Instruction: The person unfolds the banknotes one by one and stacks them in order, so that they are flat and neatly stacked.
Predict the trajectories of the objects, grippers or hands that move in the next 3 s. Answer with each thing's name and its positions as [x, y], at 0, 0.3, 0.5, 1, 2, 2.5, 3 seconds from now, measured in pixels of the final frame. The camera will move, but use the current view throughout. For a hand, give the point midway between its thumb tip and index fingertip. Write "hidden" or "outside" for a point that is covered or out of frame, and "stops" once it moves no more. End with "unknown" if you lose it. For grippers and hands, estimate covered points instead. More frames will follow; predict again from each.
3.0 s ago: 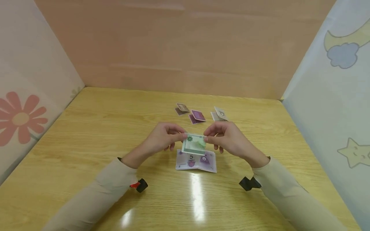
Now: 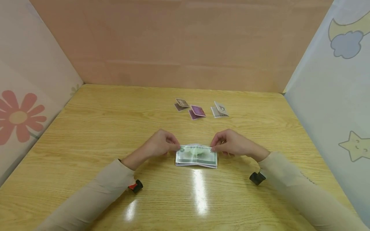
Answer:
left hand: [182, 149] [182, 151] [181, 152] [181, 152] [184, 144] [201, 131] [226, 118]
right hand: [216, 151] [215, 153] [214, 153] [214, 153] [219, 147] [235, 135] [242, 132]

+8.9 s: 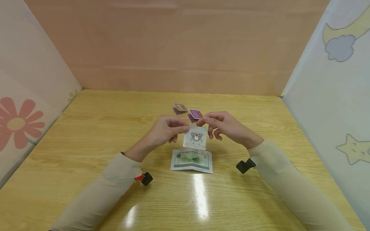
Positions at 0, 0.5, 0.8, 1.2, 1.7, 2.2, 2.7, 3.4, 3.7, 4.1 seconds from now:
white banknote with cartoon and tree: [195, 137] [192, 135] [194, 138] [191, 148] [191, 158] stops
left hand: [191, 129] [180, 128] [180, 131] [178, 140] [178, 152] [179, 152] [178, 153] [189, 140] [203, 125] [206, 113]
right hand: [204, 122] [212, 129] [215, 133] [212, 143] [208, 153] [209, 155] [208, 156] [214, 145] [218, 137] [221, 133]

